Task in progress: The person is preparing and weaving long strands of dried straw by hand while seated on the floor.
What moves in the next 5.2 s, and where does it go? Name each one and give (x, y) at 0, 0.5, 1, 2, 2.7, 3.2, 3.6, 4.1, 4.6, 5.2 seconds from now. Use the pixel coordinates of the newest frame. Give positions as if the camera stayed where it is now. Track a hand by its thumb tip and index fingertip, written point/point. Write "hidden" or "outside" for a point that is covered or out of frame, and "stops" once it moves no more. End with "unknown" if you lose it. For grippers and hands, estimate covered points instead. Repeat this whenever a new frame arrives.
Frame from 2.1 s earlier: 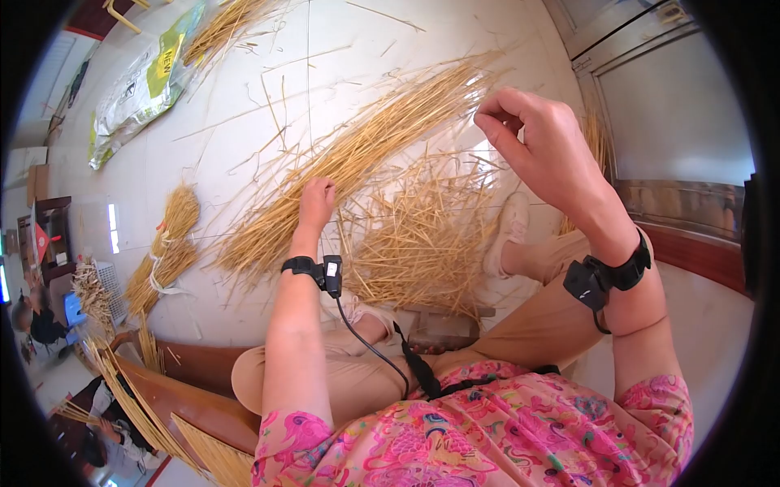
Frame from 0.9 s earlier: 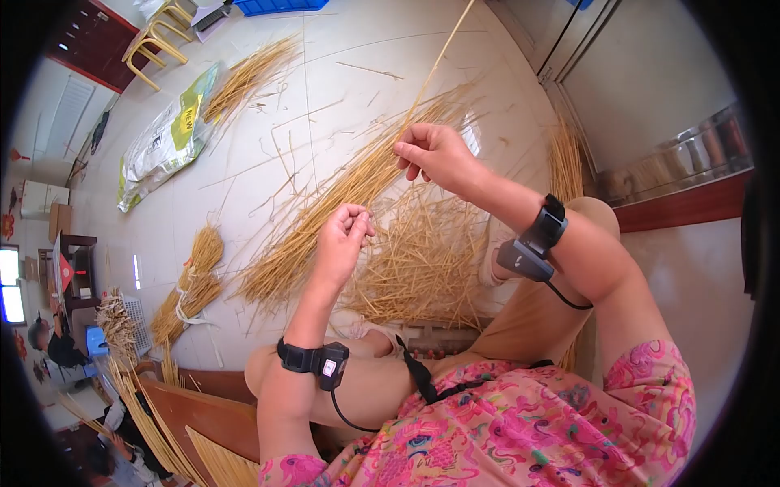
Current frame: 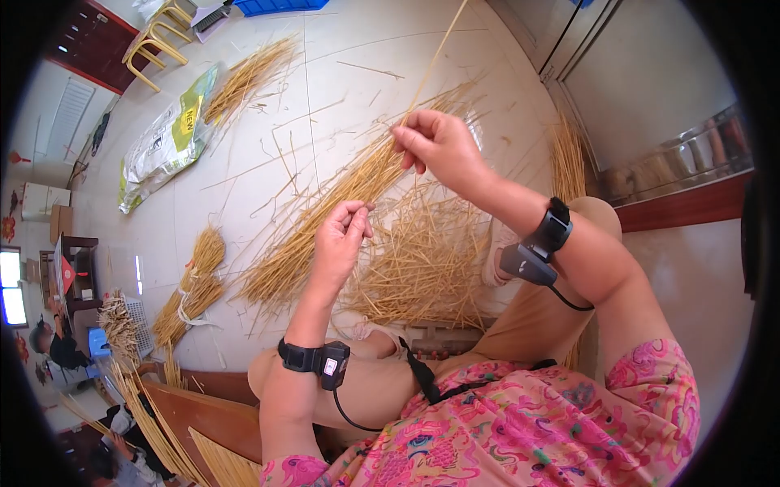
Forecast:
long dried straw stalk: (413, 103) (412, 105) (396, 107) (437, 101) (420, 120) (432, 111) (441, 93) (431, 105) (410, 125) (411, 124)
left hand: (365, 212)/(371, 208) (363, 211)/(370, 210) (358, 208)/(365, 205) (365, 216)/(371, 216) (358, 206)/(361, 204) (324, 202)/(327, 202) (376, 247)/(377, 238) (358, 216)/(360, 212) (361, 218)/(363, 212) (330, 215)/(328, 219)
right hand: (396, 131)/(399, 144) (409, 127)/(414, 128) (389, 195)/(393, 191) (435, 91)/(430, 106) (385, 179)/(387, 187) (410, 127)/(407, 140) (439, 88)/(433, 104) (426, 103)/(422, 119) (394, 145)/(398, 157) (394, 141)/(393, 149)

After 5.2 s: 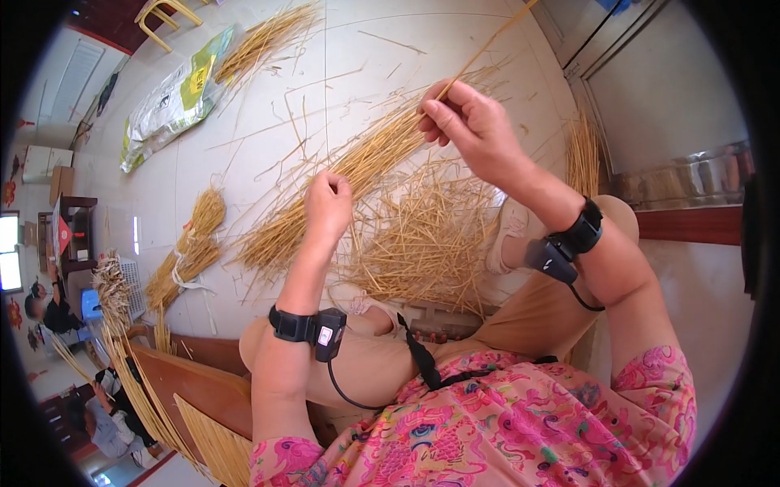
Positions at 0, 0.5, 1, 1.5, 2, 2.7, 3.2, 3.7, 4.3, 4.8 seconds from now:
long dried straw stalk: (447, 89) (454, 89) (435, 98) (436, 101) (469, 78) (454, 93) (487, 59) (456, 74) (483, 72) (512, 45)
left hand: (343, 180)/(340, 184) (402, 188)/(407, 182) (399, 187)/(402, 189) (376, 175)/(378, 177) (391, 193)/(398, 192) (349, 170)/(354, 175) (357, 237)/(356, 236) (387, 199)/(386, 188) (387, 182)/(385, 165) (345, 209)/(341, 213)
right hand: (428, 104)/(425, 113) (450, 82)/(445, 101) (418, 132)/(422, 141) (415, 133)/(412, 139) (463, 70)/(457, 83) (434, 111)/(431, 124) (479, 58)/(471, 71) (411, 134)/(410, 143) (410, 142)/(406, 154) (521, 34)/(503, 41)

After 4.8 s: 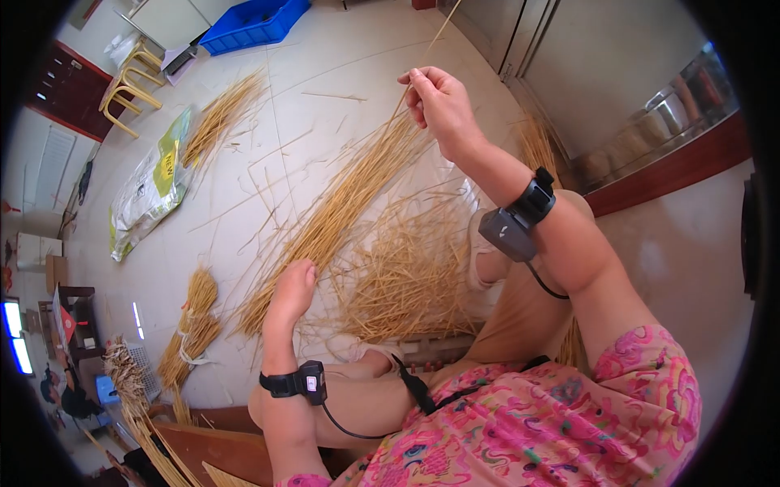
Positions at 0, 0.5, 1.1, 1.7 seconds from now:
long dried straw stalk: (409, 85) (425, 126) (522, 16) (643, 142)
left hand: (312, 270)/(310, 274) (332, 244)/(334, 243) (329, 281)/(320, 261) (340, 282)/(335, 267)
right hand: (414, 72)/(401, 84) (342, 225)/(346, 229) (518, 24)/(517, 26) (640, 150)/(639, 146)

